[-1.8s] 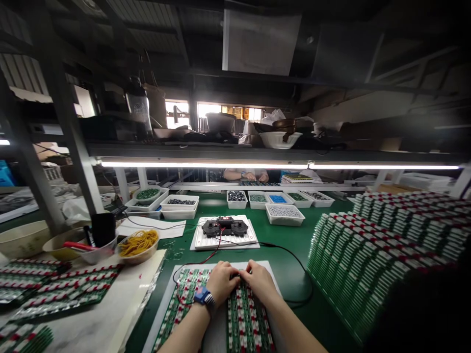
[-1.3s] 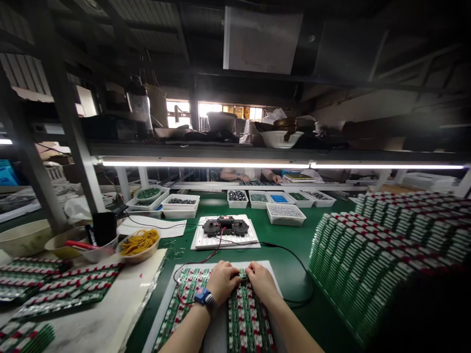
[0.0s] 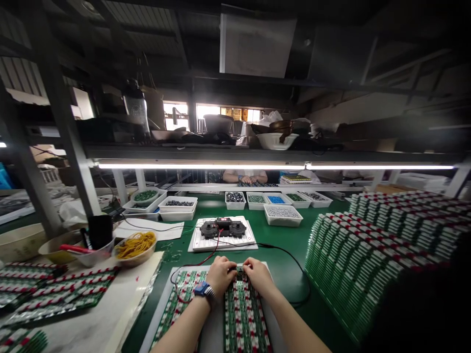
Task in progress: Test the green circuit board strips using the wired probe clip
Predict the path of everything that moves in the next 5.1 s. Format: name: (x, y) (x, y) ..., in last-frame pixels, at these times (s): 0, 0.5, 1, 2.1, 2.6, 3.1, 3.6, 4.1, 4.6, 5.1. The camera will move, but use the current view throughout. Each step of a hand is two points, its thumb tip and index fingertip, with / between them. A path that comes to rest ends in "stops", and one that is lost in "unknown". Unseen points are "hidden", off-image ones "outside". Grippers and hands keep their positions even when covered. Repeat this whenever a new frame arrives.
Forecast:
left hand: (234, 271)/(237, 267) (234, 272)/(239, 268) (234, 272)/(237, 269) (235, 273)/(238, 267) (235, 273)/(237, 270) (227, 269)/(231, 265) (225, 272)/(229, 267) stops
right hand: (246, 267)/(242, 269) (247, 267)/(242, 270) (245, 265)/(242, 269) (244, 264)/(242, 269) (245, 264)/(242, 270) (238, 264)/(233, 268) stops

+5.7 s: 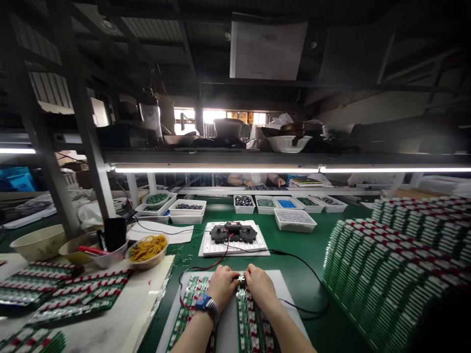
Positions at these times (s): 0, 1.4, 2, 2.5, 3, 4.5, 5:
black probe clip with red and black wires: (237, 279) (238, 286) (238, 286) (238, 286) (238, 286) (237, 293) (236, 292)
black test cable with plug: (246, 277) (248, 283) (246, 284) (247, 283) (247, 283) (247, 292) (245, 290)
left hand: (237, 280)/(241, 279) (238, 288)/(242, 283) (237, 287)/(242, 284) (238, 288)/(241, 284) (238, 288)/(242, 285) (240, 299)/(244, 293) (238, 297)/(241, 294)
right hand: (248, 271)/(247, 277) (250, 280)/(247, 286) (244, 278)/(247, 283) (249, 279)/(246, 284) (249, 281)/(246, 285) (251, 291)/(248, 294) (243, 289)/(247, 293)

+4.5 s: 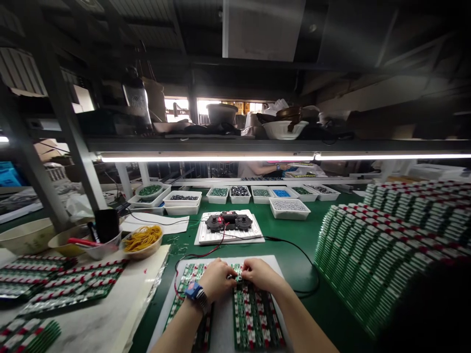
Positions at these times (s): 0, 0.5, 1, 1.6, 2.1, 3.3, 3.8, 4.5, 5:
left hand: (235, 283)/(239, 277) (234, 281)/(236, 278) (234, 282)/(236, 279) (233, 282)/(237, 279) (235, 281)/(236, 277) (235, 291)/(238, 287) stops

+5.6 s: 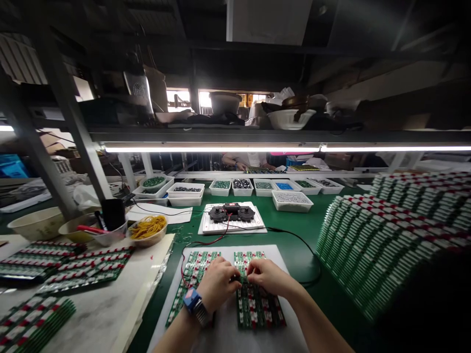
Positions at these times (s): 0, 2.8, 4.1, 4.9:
black probe clip with red and black wires: (235, 279) (241, 281) (238, 282) (238, 293)
black test cable with plug: (247, 277) (248, 278) (247, 279) (248, 290)
left hand: (239, 282)/(242, 280) (243, 288)/(242, 280) (241, 283)/(242, 284) (240, 296)/(243, 293)
right hand: (251, 279)/(248, 280) (245, 277)/(249, 284) (253, 281)/(247, 282) (255, 292)/(249, 293)

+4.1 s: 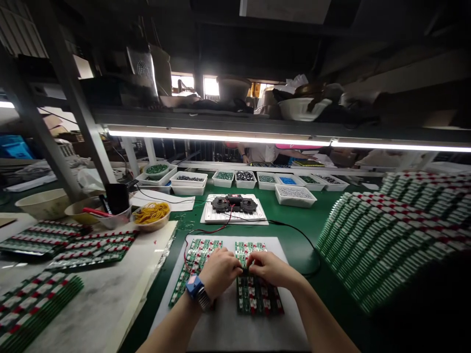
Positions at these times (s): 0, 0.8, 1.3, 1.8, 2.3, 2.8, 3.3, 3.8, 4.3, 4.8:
black probe clip with red and black wires: (239, 269) (238, 278) (237, 277) (237, 278) (240, 277) (242, 275) (242, 286) stops
black test cable with plug: (247, 267) (249, 277) (247, 276) (245, 276) (246, 277) (248, 272) (250, 285) (250, 284) (249, 282) (247, 286)
left hand: (241, 270)/(243, 271) (241, 282)/(243, 279) (240, 283)/(242, 280) (238, 284)/(242, 280) (240, 282)/(242, 281) (240, 277)/(241, 280) (240, 289)/(247, 286) (238, 292)/(246, 286) (239, 292)/(244, 289) (237, 293)/(243, 290)
right hand: (253, 269)/(248, 269) (255, 279)/(249, 279) (252, 280)/(252, 280) (250, 277)/(252, 280) (252, 280)/(247, 279) (252, 275)/(250, 279) (255, 286)/(249, 288) (252, 280)/(250, 291) stops

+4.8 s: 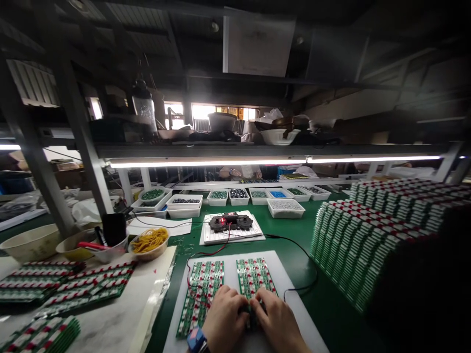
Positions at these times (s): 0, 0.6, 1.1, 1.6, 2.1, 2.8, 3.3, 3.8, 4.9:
black probe clip with red and black wires: (246, 309) (247, 310) (247, 308) (249, 310) (249, 320) (249, 322) (252, 325) stops
black test cable with plug: (252, 305) (254, 306) (254, 306) (255, 308) (257, 317) (257, 319) (257, 322) (258, 317) (259, 316)
left hand: (243, 314)/(248, 310) (244, 315)/(250, 310) (245, 315)/(250, 311) (245, 313)/(249, 309) (249, 327)/(253, 321) (248, 328)/(253, 324) (253, 334)/(252, 326) (254, 331)/(253, 328) (249, 333)/(251, 328)
right hand: (255, 299)/(255, 309) (256, 300)/(255, 309) (257, 299)/(255, 310) (258, 298)/(256, 309) (260, 310)/(259, 320) (262, 313)/(259, 323) (256, 313)/(259, 326) (259, 312)/(259, 323) (260, 310)/(262, 323)

